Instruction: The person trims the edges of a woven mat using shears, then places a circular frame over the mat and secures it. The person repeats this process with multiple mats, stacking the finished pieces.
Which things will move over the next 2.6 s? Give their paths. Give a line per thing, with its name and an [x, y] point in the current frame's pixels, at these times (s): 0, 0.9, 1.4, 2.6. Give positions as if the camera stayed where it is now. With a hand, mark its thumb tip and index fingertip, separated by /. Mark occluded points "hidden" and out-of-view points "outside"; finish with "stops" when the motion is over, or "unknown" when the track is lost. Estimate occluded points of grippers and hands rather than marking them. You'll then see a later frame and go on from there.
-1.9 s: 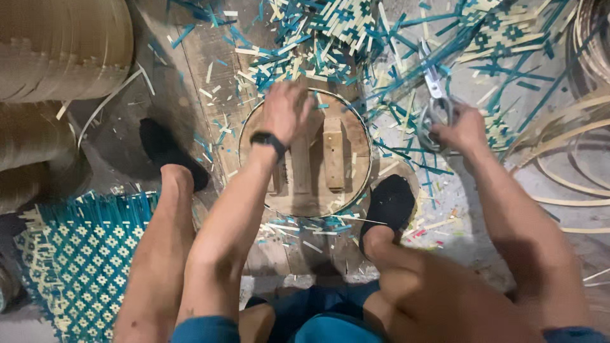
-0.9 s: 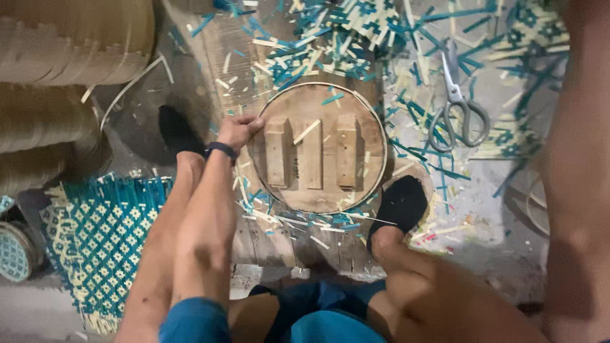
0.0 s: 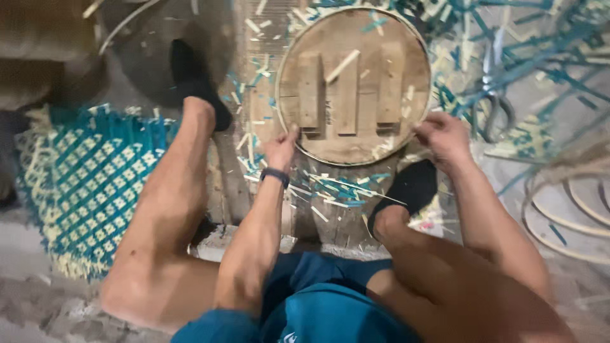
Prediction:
round wooden mold with three cleats: [354, 86] [341, 76] [407, 68] hidden
round woven tray with bamboo rim: [354, 88] [341, 76] [380, 29] [339, 66]
left hand: [294, 130]/[290, 143] [283, 120]/[281, 121] [312, 93]/[297, 52] [361, 103]/[345, 62]
right hand: [414, 126]/[416, 121] [330, 93]/[352, 53] [418, 95]/[412, 55] [403, 153]/[404, 157]

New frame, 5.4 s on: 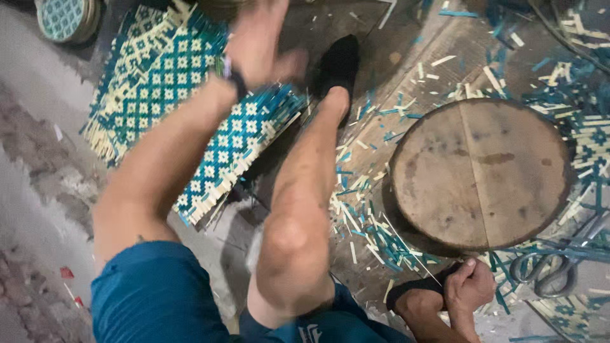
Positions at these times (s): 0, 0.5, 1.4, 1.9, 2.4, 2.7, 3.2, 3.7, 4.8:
teal woven mat with cream flowers: [200, 119] [182, 109] [378, 136] [507, 170] [505, 169] [501, 167] [502, 179] [506, 155] [506, 155]
right hand: [469, 260]/[466, 265] [471, 262]/[467, 267] [495, 260]/[484, 260] [555, 254]/[558, 249] [528, 238]/[575, 240] [518, 229]/[566, 232] [536, 231]/[591, 233] outside outside

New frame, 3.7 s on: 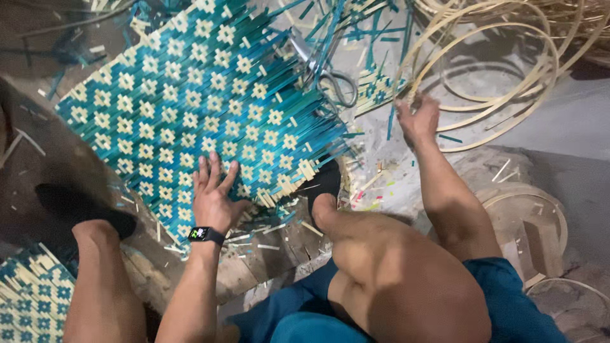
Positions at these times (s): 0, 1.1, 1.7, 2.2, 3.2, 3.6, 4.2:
bamboo hoop: [477, 88] [178, 338] [227, 306] [208, 286] [99, 187] [134, 244] [176, 251]
left hand: [248, 206]/[237, 164] outside/[148, 295] [61, 285]/[136, 308] [54, 291]/[125, 304] outside/[38, 310] outside/[4, 299] [16, 296]/[62, 309]
right hand: [401, 101]/[415, 95] outside [138, 300]/[141, 274] [122, 275]/[132, 247] [199, 44]/[168, 45] [129, 135]/[103, 108] [52, 284]/outside

